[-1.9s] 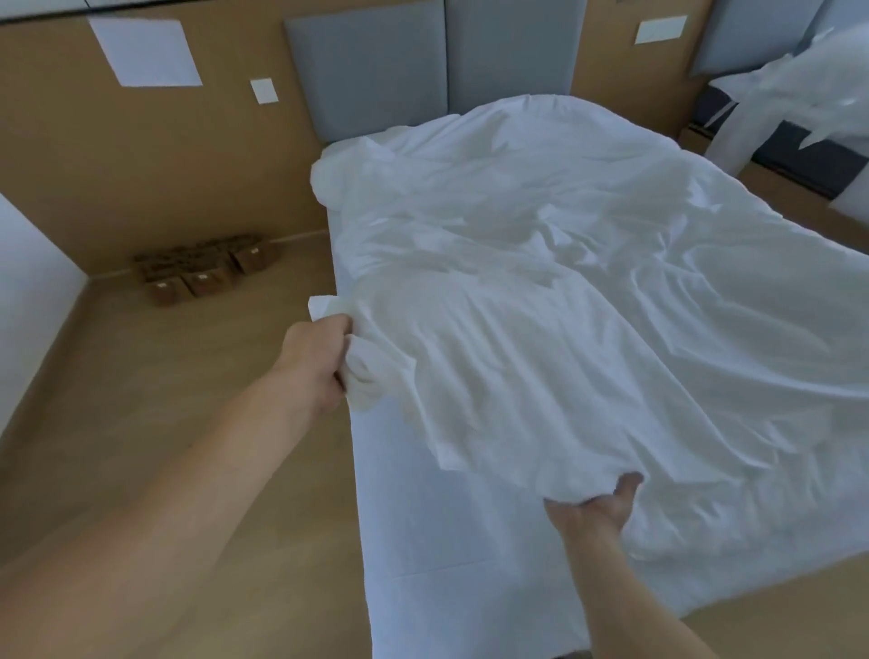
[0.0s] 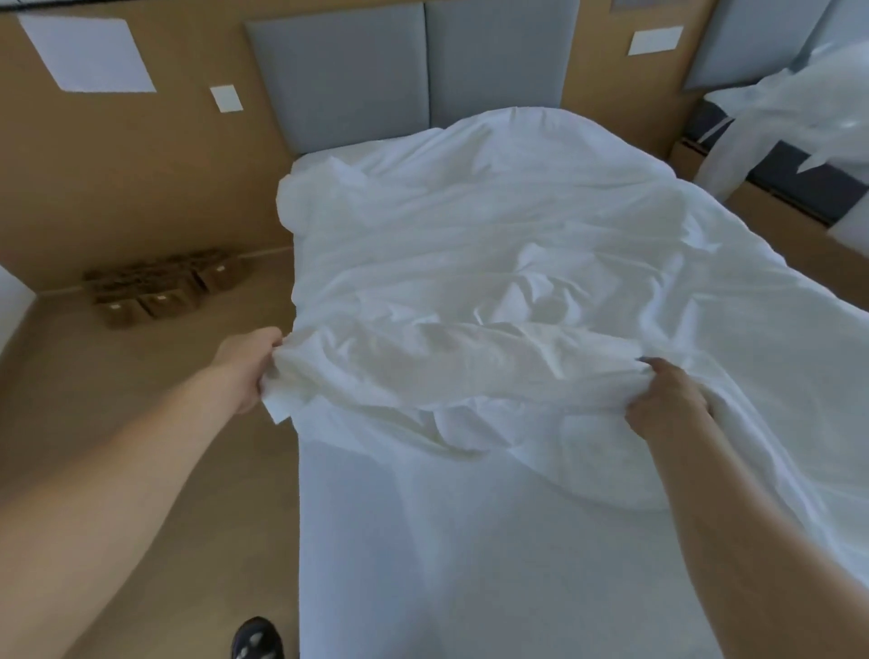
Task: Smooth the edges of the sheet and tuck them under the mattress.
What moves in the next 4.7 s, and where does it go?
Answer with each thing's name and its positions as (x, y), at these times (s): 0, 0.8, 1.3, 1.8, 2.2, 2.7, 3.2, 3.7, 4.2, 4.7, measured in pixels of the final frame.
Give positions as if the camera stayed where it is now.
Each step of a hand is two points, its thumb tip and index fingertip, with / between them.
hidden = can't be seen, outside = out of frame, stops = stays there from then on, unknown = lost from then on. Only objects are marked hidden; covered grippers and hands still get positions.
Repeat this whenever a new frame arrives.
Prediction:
white duvet in its cover: (543, 299) (405, 223) (417, 194) (393, 164) (387, 173) (393, 172) (325, 150) (349, 173) (356, 173) (371, 185)
left hand: (281, 351)/(273, 351) (278, 225)/(279, 233) (296, 219)/(300, 230) (282, 179)/(280, 186) (293, 173)/(286, 181) (304, 161)/(303, 176) (227, 164)/(227, 173) (225, 179)/(235, 193) (254, 158)/(261, 182) (274, 191)/(275, 202)

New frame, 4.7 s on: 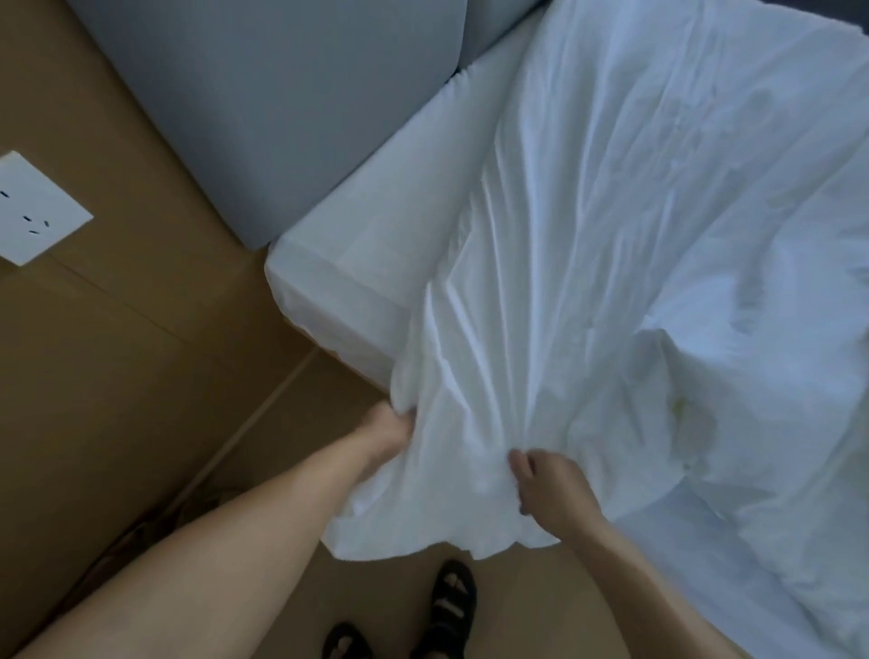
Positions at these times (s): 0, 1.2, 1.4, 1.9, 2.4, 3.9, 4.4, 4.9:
white duvet in its cover: (652, 272) (653, 305) (666, 300) (759, 193) (662, 258) (686, 233) (656, 171) (617, 181)
left hand: (430, 403)/(410, 411) (445, 471)/(413, 468) (454, 436)/(434, 447) (257, 102)/(270, 114) (297, 331)/(283, 332) (441, 219)/(401, 234) (440, 7)/(417, 11) (394, 115)/(370, 86)
right hand: (517, 455)/(523, 492) (570, 461)/(566, 490) (558, 456)/(556, 482) (641, 356)/(674, 288) (752, 440)/(759, 450) (676, 356)/(690, 375) (607, 272)/(655, 233) (514, 295)/(550, 270)

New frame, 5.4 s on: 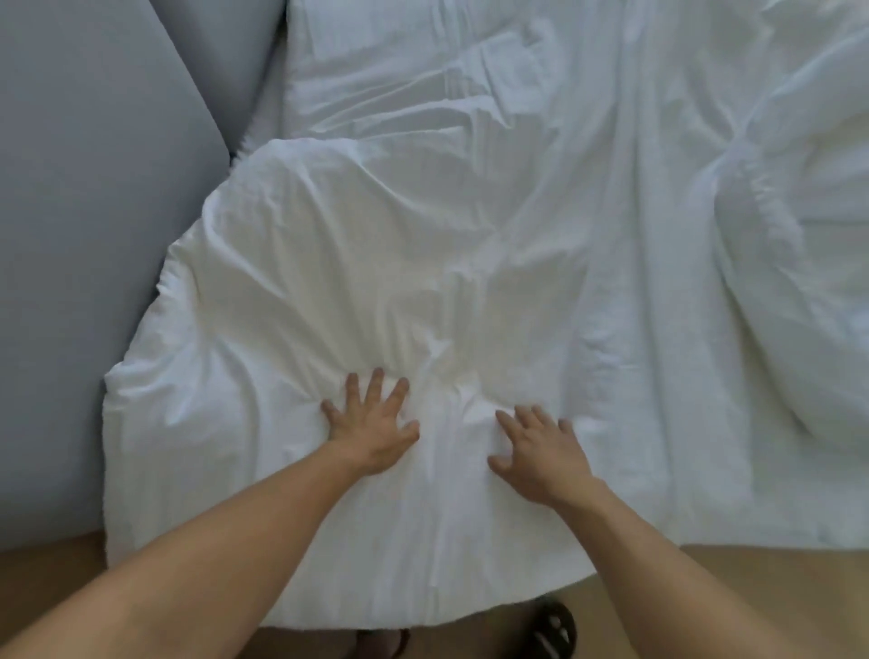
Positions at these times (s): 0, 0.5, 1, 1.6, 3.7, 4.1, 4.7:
white duvet in its cover: (516, 272) (685, 268) (765, 273) (838, 280) outside outside outside
left hand: (417, 419)/(402, 377) (736, 548)/(695, 433) (660, 467)/(694, 407) (679, 476)/(659, 411) outside outside outside
right hand: (489, 448)/(499, 406) (807, 502)/(850, 456) outside outside outside unknown

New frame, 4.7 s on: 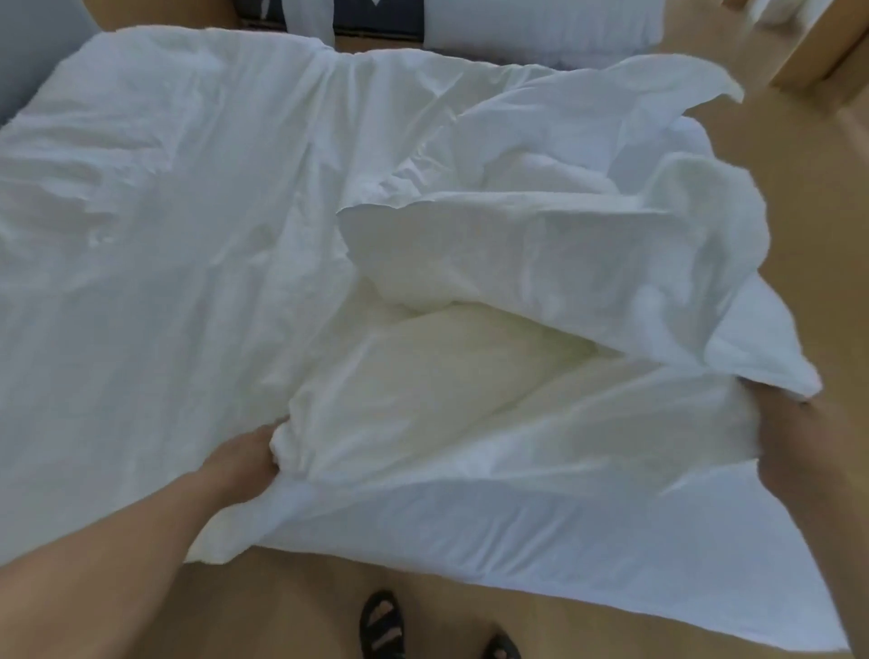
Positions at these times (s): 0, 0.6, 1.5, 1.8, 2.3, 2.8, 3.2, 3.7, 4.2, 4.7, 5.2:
white duvet in its cover: (353, 258) (436, 254) (504, 244) (557, 243) (682, 259) (674, 235) (661, 229) (720, 231) (673, 150) (541, 171) (516, 197)
left hand: (286, 447)/(289, 420) (427, 326)/(457, 326) (663, 371)/(654, 331) (687, 373)/(673, 333) (828, 433)/(764, 370) (857, 404)/(814, 387) (729, 420)/(652, 415) (842, 337)/(761, 344) (737, 196)/(674, 221) (696, 235)/(667, 239) (696, 252)/(677, 269)
right hand: (724, 373)/(727, 373) (696, 442)/(653, 427) (653, 390)/(654, 411) (690, 389)/(675, 397) (800, 445)/(821, 465) (744, 305)/(744, 307) (768, 296)/(771, 299) (821, 362)/(807, 359) (774, 226)/(739, 188) (669, 150)/(638, 127) (720, 111)/(703, 108)

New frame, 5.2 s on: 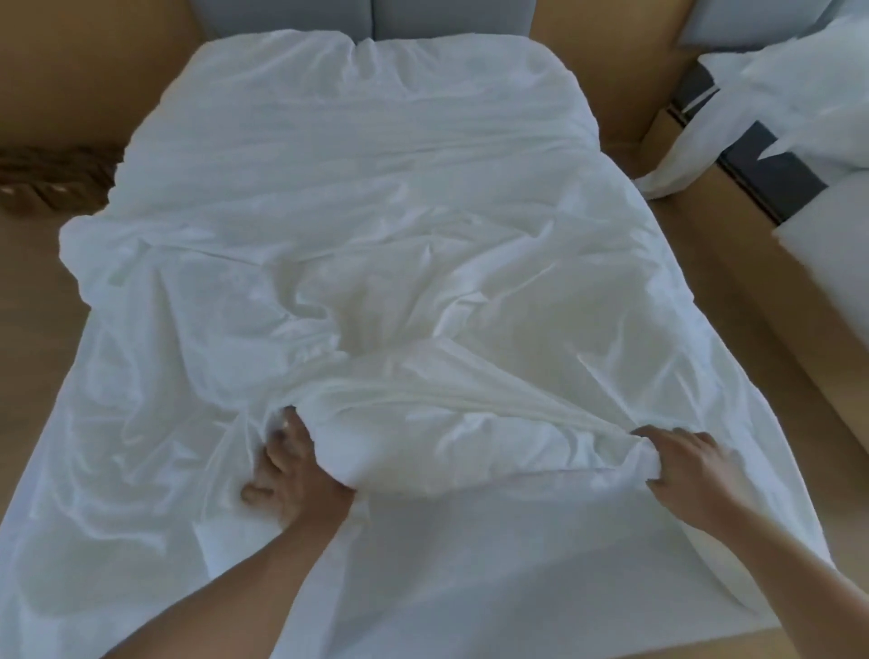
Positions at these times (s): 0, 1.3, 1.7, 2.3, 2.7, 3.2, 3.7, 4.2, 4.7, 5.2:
white duvet in its cover: (394, 272) (407, 228) (407, 228) (407, 228) (668, 185) (733, 97) (629, 66) (567, 56) (544, 10) (484, 71)
left hand: (365, 475)/(289, 415) (461, 353)/(441, 314) (749, 370)/(710, 328) (778, 365)/(722, 354) (738, 343)/(687, 353) (745, 221)/(711, 254) (643, 163)/(617, 212) (575, 120)/(563, 160) (568, 80)/(541, 95) (589, 117)/(576, 140)
right hand: (671, 498)/(644, 458) (641, 378)/(661, 325) outside outside/(863, 315) (817, 349)/(793, 335) (838, 117)/(836, 112) (726, 15)/(723, 12) outside (574, 5)/(578, 1) (531, 66)/(503, 67)

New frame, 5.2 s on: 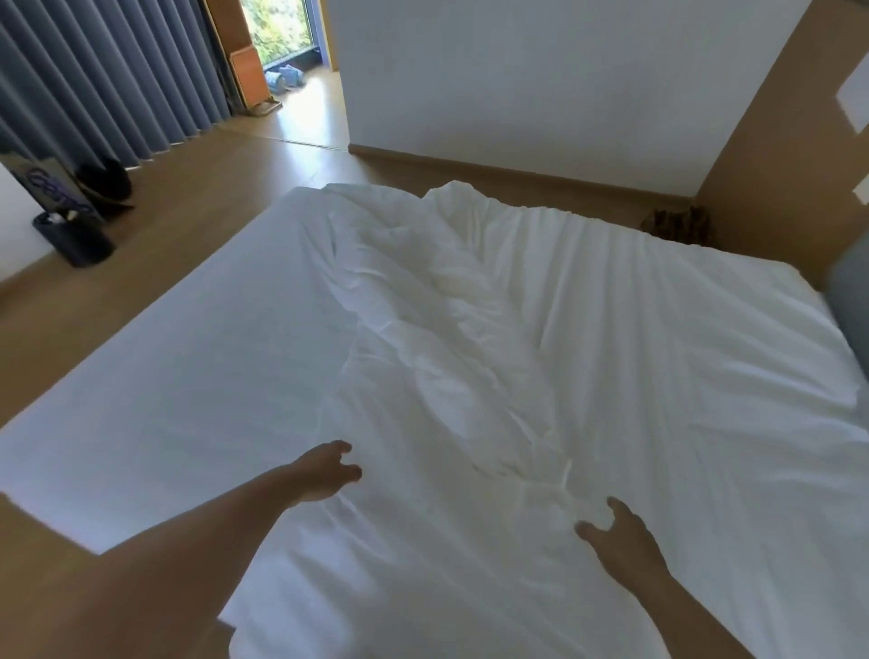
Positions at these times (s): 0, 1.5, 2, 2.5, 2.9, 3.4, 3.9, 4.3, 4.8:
white duvet in its cover: (530, 401) (489, 297) (609, 303) (638, 355) (582, 348) (559, 331) (614, 374) (635, 388) (632, 372)
left hand: (358, 473)/(347, 446) (374, 264)/(371, 265) (597, 219)/(603, 214) (549, 303)/(539, 289) (449, 331)/(448, 335) (494, 263)/(497, 253) (543, 343)/(536, 328) (571, 368)/(565, 329) (558, 357)/(562, 322)
right hand: (574, 525)/(613, 503) (482, 315)/(494, 305) (629, 312)/(653, 295) (656, 372)/(689, 383) (546, 368)/(574, 325) (464, 352)/(460, 348) (658, 344)/(660, 336) (767, 377)/(772, 384) (636, 422)/(679, 455)

